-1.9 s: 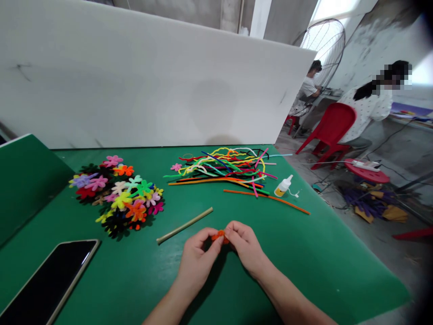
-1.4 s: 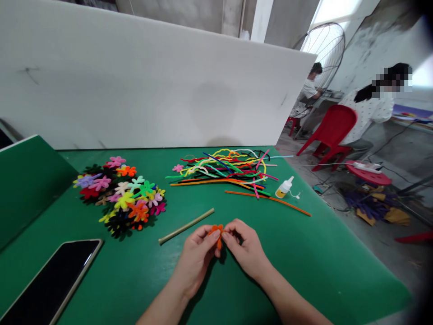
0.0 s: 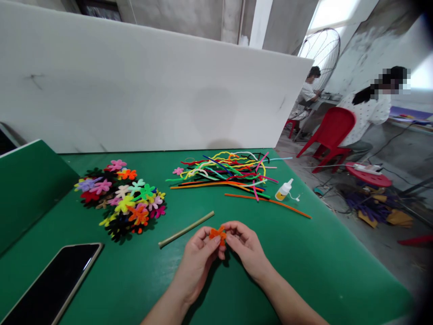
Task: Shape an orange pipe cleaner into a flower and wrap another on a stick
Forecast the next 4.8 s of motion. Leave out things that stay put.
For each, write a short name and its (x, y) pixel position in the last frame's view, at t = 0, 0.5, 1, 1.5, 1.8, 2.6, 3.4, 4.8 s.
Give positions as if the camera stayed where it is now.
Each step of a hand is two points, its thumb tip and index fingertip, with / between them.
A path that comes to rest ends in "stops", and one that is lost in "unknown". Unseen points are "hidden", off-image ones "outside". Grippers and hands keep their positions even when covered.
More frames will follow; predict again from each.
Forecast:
orange pipe cleaner flower: (219, 235) (221, 239) (223, 244) (222, 242) (222, 248) (221, 241) (222, 247) (220, 242)
left hand: (222, 236)/(221, 238) (225, 239)/(222, 240) (229, 247)/(229, 254) (226, 241)/(224, 245) (230, 247)/(226, 254) (224, 238)/(222, 244) (225, 239)/(224, 247) (225, 238)/(224, 249)
right hand: (227, 234)/(222, 231) (228, 235)/(224, 236) (226, 241)/(228, 247) (227, 230)/(228, 239) (223, 238)/(228, 246) (226, 235)/(225, 240) stops

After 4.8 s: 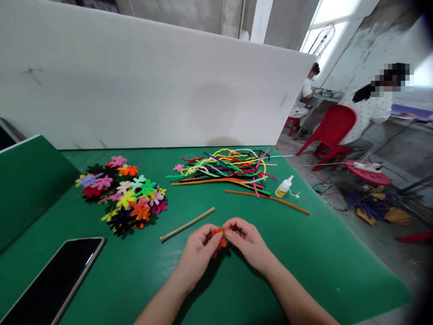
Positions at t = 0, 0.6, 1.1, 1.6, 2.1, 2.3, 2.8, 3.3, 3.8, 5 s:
left hand: (225, 233)/(225, 243) (228, 242)/(224, 246) (225, 240)/(227, 247) (224, 234)/(222, 240) (223, 233)/(222, 237) (222, 233)/(221, 235) (221, 229)/(222, 236) (224, 232)/(224, 239) stops
right hand: (227, 233)/(224, 234) (230, 243)/(222, 245) (226, 237)/(229, 246) (229, 240)/(223, 238) (228, 238)/(226, 240) (224, 237)/(224, 240) (225, 238)/(221, 239) (228, 233)/(228, 243) (231, 238)/(227, 240) (228, 237)/(227, 245)

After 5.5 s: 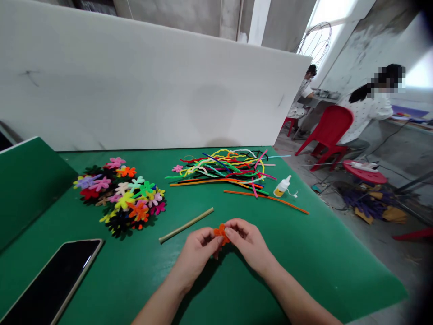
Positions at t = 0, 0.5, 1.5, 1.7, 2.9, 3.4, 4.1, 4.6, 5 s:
left hand: (227, 236)/(224, 246) (220, 231)/(225, 245) (223, 232)/(221, 248) (224, 232)/(223, 248) (224, 234)/(218, 249) (221, 229)/(218, 243) (224, 234)/(221, 246) (213, 225)/(220, 238) (217, 229)/(216, 243)
right hand: (225, 229)/(224, 234) (224, 226)/(226, 236) (223, 230)/(226, 236) (224, 227)/(228, 235) (222, 231)/(226, 240) (228, 224)/(223, 234) (224, 231)/(228, 243) (234, 235)/(226, 235) (228, 238)/(226, 228)

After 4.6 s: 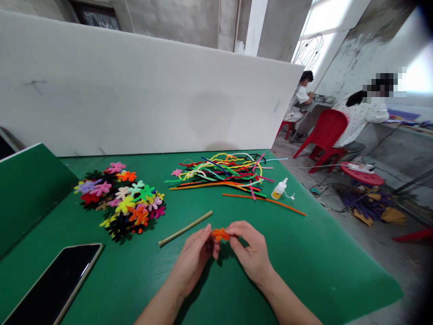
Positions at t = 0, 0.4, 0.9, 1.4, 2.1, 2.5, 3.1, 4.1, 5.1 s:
left hand: (212, 227)/(219, 241) (216, 232)/(215, 245) (222, 236)/(222, 241) stops
right hand: (232, 237)/(224, 237) (227, 240)/(224, 230) (225, 238)/(225, 228) (227, 235)/(225, 224) (226, 239)/(222, 238) (224, 243)/(219, 244) (226, 241)/(221, 239) (224, 236)/(223, 241) (226, 231)/(225, 238)

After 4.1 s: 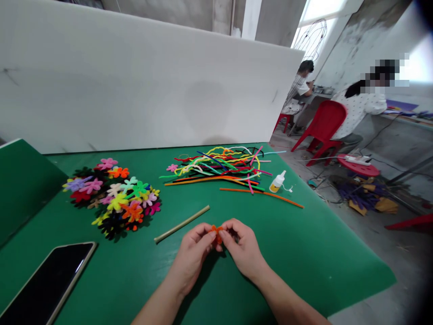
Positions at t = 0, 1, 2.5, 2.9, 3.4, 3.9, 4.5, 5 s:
orange pipe cleaner flower: (217, 234) (218, 233) (219, 234) (217, 233) (216, 232) (215, 232) (211, 226) (215, 233)
left hand: (219, 232)/(219, 237) (219, 230)/(219, 238) (219, 232)/(218, 240) (220, 233)/(218, 243) (217, 232)/(215, 239) (217, 231)/(213, 240) (211, 225)/(210, 234) (216, 231)/(217, 240)
right hand: (221, 231)/(220, 236) (223, 226)/(222, 233) (221, 230)/(221, 235) (218, 229)/(221, 235) (220, 221)/(219, 234) (216, 222)/(220, 231) (215, 219)/(216, 229) (219, 227)/(224, 236)

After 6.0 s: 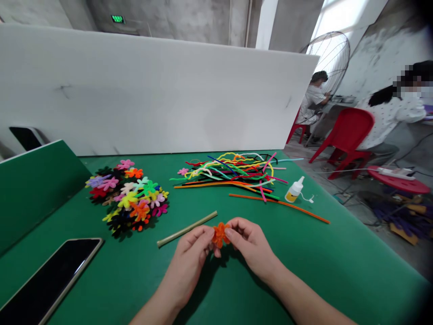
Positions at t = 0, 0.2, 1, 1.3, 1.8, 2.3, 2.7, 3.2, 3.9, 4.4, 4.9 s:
orange pipe cleaner flower: (221, 235) (221, 234) (221, 229) (218, 228) (222, 231) (219, 232) (221, 245) (220, 239) (225, 235) (226, 237) (222, 242)
left hand: (217, 230)/(220, 239) (218, 233)/(218, 241) (216, 230)/(219, 235) (217, 234)/(219, 239) (214, 241)/(221, 236) (217, 231)/(215, 244) (221, 234)/(218, 255) (220, 233)/(217, 249) (222, 234)/(220, 252) (226, 240)/(224, 256) (219, 232)/(219, 252)
right hand: (225, 229)/(226, 236) (226, 226)/(224, 234) (223, 230)/(223, 230) (225, 229)/(223, 222) (226, 226)/(230, 236) (225, 232)/(226, 243) (222, 241)/(228, 256) (223, 239)/(229, 249) (226, 230)/(231, 241) (226, 231)/(230, 244) (223, 236)/(228, 246)

